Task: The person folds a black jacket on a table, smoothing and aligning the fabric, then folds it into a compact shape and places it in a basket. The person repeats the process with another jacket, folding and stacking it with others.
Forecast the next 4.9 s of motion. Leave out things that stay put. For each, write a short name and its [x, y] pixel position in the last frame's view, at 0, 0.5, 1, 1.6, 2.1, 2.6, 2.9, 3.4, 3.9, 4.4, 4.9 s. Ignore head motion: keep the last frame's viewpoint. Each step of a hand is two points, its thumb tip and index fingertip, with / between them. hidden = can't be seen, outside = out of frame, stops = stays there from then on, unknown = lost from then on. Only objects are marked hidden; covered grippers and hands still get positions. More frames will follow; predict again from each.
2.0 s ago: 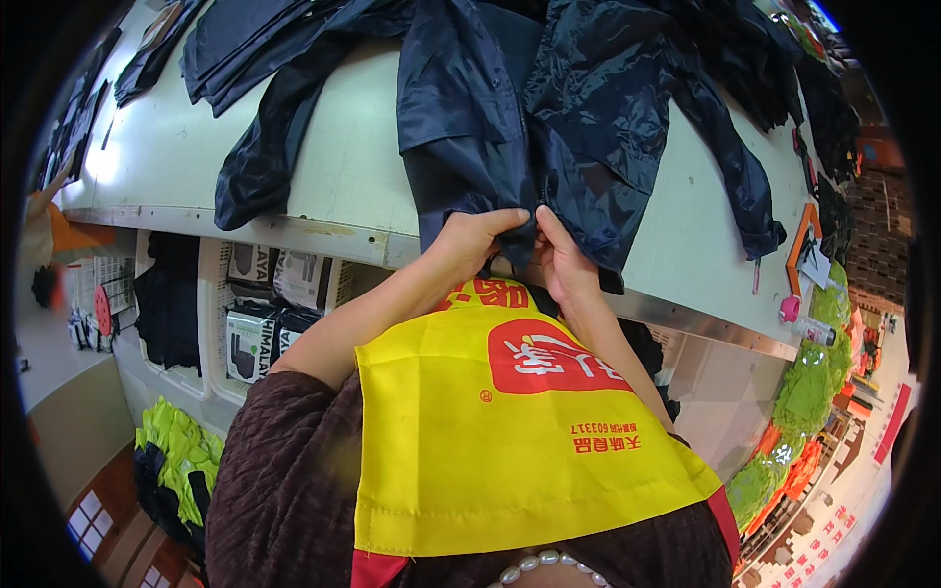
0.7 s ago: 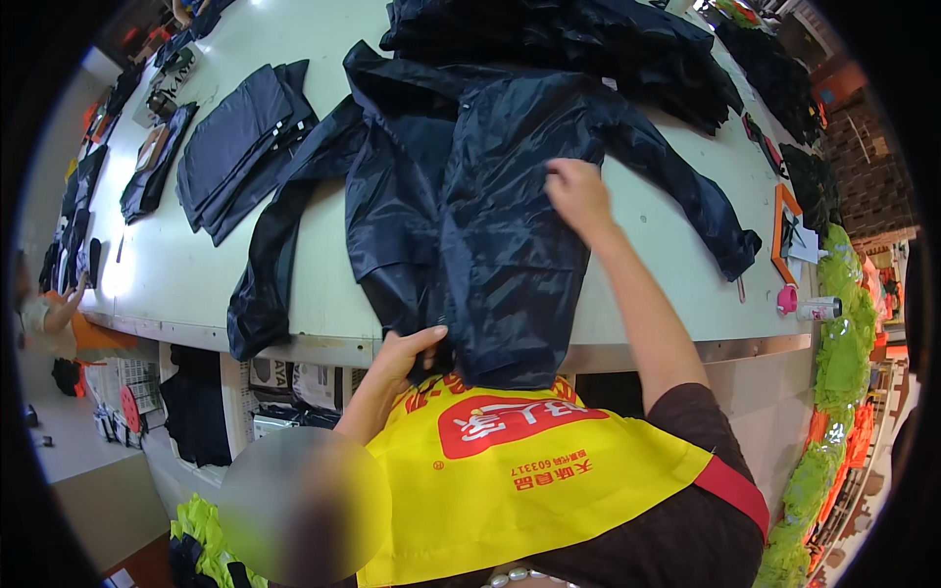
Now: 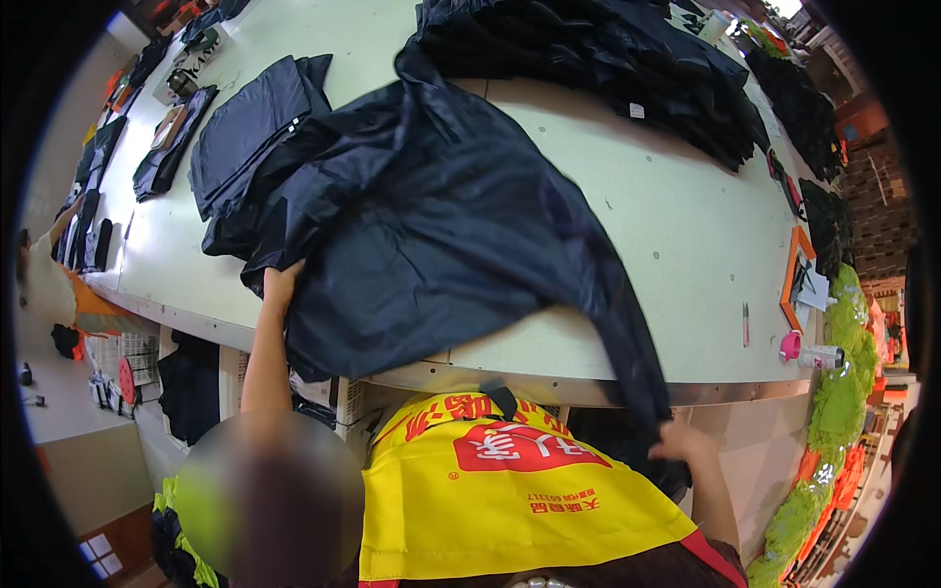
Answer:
dark navy jacket: [434, 235] [454, 257] [486, 266] [500, 272] [458, 286] [439, 293] [455, 290] [459, 287] [475, 275] [459, 252] [485, 212]
left hand: [302, 262]/[293, 261] [315, 277]/[304, 268] [281, 301]/[279, 284] [302, 279]/[299, 268] [321, 306]/[315, 269] [310, 304]/[322, 282] [312, 316]/[326, 289] [277, 298]/[274, 278] [265, 279]/[262, 282] [230, 202]/[238, 207] [318, 192]/[306, 174]
right hand: [660, 447]/[670, 436] [527, 206]/[551, 193] [722, 193]/[720, 181] [635, 284]/[638, 279] [647, 281]/[644, 284] [404, 309]/[424, 299] [404, 309]/[422, 299] [503, 257]/[506, 254] [649, 243]/[654, 247] [571, 160]/[574, 160] [579, 180]/[580, 158]

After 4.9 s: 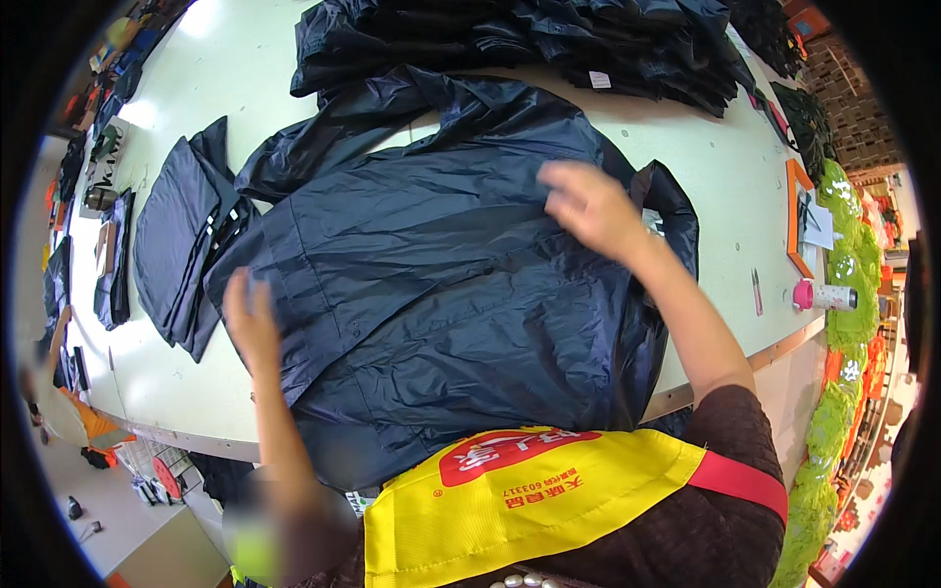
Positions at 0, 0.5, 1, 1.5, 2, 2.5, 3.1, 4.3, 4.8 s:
dark navy jacket: [456, 272] [471, 281] [456, 278] [447, 289] [402, 320] [397, 317] [414, 313] [443, 357] [448, 352]
left hand: [268, 293]/[248, 276] [449, 287]/[436, 268] [488, 284]/[483, 276] [485, 275]/[470, 273] [346, 350]/[344, 338] [262, 373]/[260, 367] [260, 375]/[260, 370] [394, 469]/[374, 453] [330, 457]/[340, 435]
right hand: [559, 201]/[555, 171] [605, 238]/[606, 232] [607, 243]/[609, 235] [602, 237]/[610, 232] [409, 326]/[398, 311] [374, 321]/[374, 312] [369, 326]/[371, 318] [644, 358]/[673, 343] [653, 333]/[641, 328]

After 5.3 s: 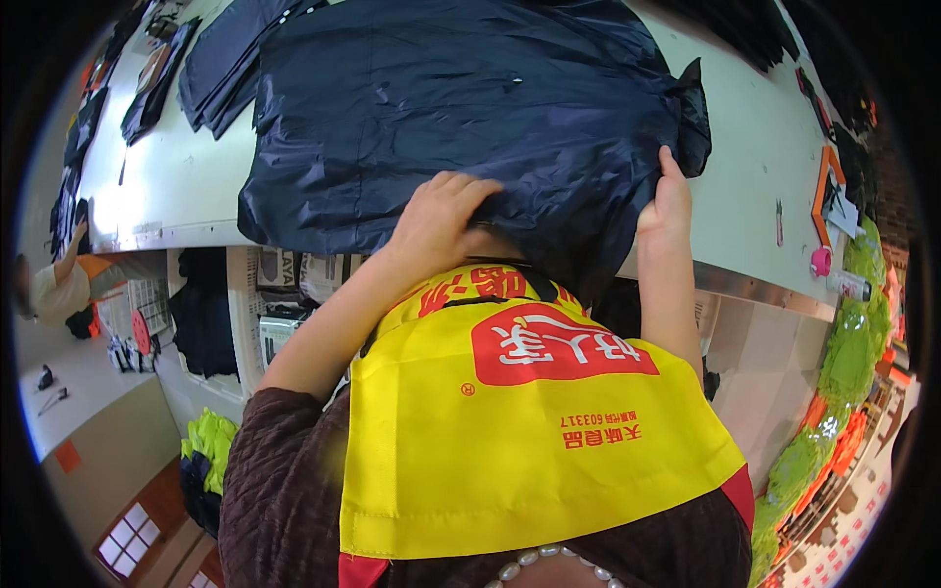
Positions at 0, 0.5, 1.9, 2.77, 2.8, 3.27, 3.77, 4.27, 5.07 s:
dark navy jacket: [470, 125] [448, 127] [436, 135] [403, 133] [402, 134] [314, 167] [540, 65] [564, 88] [513, 108]
left hand: [491, 239]/[499, 192] [490, 192]/[500, 201] [487, 190]/[503, 184] [425, 283]/[437, 214] [418, 283]/[427, 219] [123, 336]/[109, 315] unknown
right hand: [660, 143]/[642, 134] [643, 131]/[634, 130] [557, 171]/[564, 193] [592, 86]/[570, 61] [593, 79]/[569, 54] [469, 171]/[468, 165] [753, 178]/[739, 140] [656, 246]/[650, 235] [665, 189]/[699, 162]

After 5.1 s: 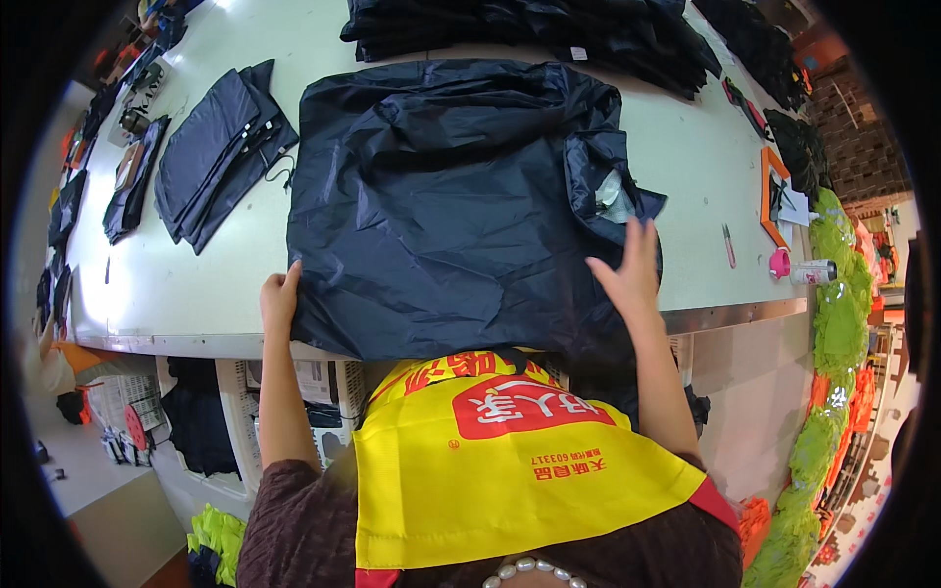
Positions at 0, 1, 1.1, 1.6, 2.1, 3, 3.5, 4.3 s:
dark navy jacket: [463, 213] [500, 191] [498, 197] [490, 211] [480, 186] [444, 205] [458, 188] [468, 187]
left hand: [296, 268]/[289, 288] [385, 259]/[363, 217] [406, 306]/[396, 257] [555, 326]/[578, 295] [525, 339]/[543, 304] [304, 308]/[306, 301] [325, 297]/[345, 291] [323, 267]/[326, 250]
right hand: [612, 258]/[640, 223] [648, 200]/[656, 187] [673, 280]/[672, 273] [619, 356]/[615, 343] [553, 303]/[554, 276] [559, 328]/[544, 298] [618, 247]/[620, 234] [608, 233]/[614, 235]

